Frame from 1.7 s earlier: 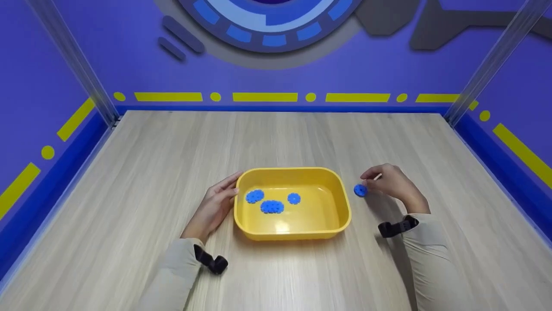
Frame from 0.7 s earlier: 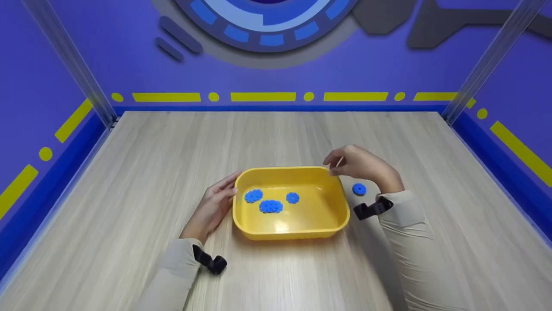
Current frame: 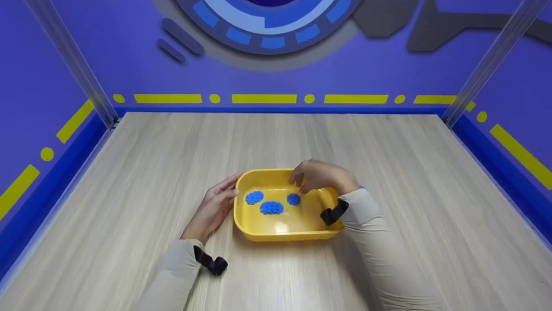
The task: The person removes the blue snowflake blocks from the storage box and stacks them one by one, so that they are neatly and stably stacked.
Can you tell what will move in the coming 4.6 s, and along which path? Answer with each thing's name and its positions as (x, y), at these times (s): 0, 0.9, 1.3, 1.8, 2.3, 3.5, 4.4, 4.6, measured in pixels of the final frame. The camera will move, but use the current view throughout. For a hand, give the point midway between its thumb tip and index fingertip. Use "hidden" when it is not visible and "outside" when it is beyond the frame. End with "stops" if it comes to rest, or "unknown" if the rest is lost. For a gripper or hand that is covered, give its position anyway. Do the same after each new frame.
blue snowflake block: (293, 200) (290, 202) (291, 203) (292, 202) (295, 194) (322, 176) (348, 177) (350, 181)
right hand: (299, 193) (293, 207) (295, 207) (295, 203) (299, 194) (326, 176) (353, 178) (356, 182)

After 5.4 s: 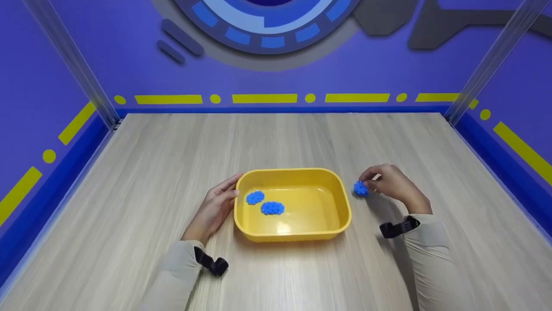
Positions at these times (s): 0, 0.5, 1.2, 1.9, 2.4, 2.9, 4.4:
right hand: (366, 187) (368, 189) (369, 189) (365, 185) (353, 176) (321, 176) (271, 210)

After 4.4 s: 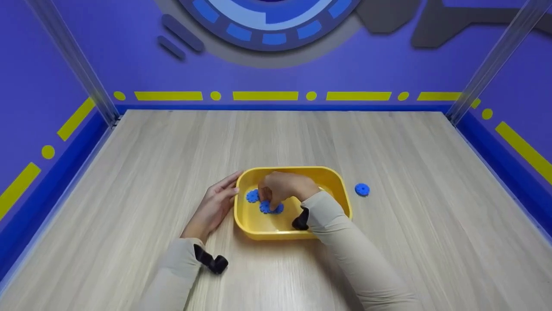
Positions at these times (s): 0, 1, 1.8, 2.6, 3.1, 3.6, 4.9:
blue snowflake block: (266, 206) (270, 199) (283, 189) (310, 176) (329, 172) (346, 173) (363, 186)
right hand: (271, 208) (273, 200) (285, 187) (313, 175) (333, 173) (353, 173) (370, 186)

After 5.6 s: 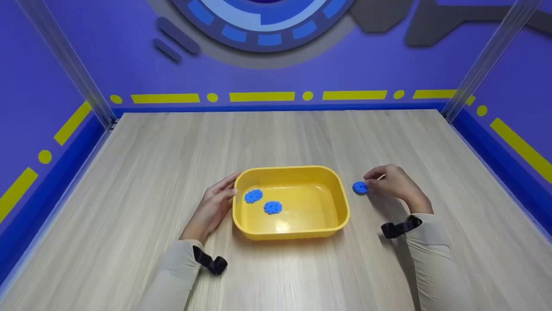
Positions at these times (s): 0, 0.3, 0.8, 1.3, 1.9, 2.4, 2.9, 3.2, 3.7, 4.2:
right hand: (368, 185) (369, 181) (356, 174) (326, 171) (289, 188) (274, 203) (272, 210) (273, 210) (274, 207) (277, 204)

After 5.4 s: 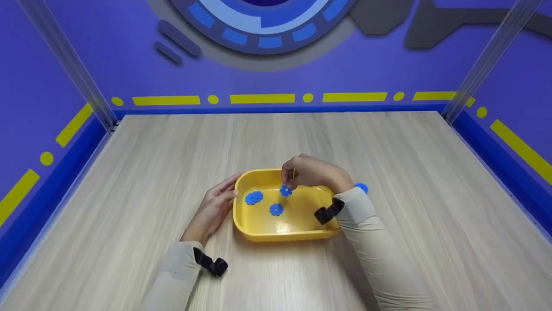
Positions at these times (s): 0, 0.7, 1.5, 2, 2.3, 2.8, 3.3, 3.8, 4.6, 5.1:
blue snowflake block: (286, 190) (309, 179) (344, 180) (357, 185) (360, 185) stops
right hand: (290, 190) (314, 180) (350, 180) (363, 184) (367, 185) (368, 186) (368, 187) (368, 187) (362, 175) (341, 170)

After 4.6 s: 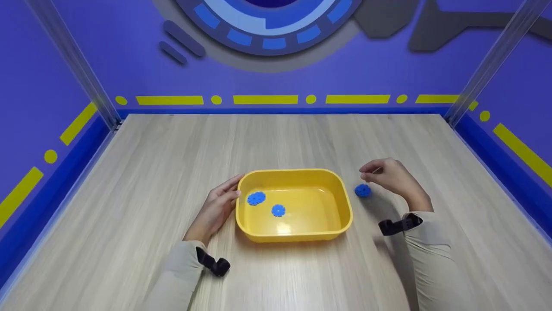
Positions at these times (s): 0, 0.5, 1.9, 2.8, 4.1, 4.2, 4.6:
blue snowflake block: (279, 210) (279, 210) (279, 210) (276, 210) (287, 197) (290, 195) (301, 190)
right hand: (364, 177) (344, 172) (279, 207) (281, 215) (290, 198) (293, 196) (303, 191)

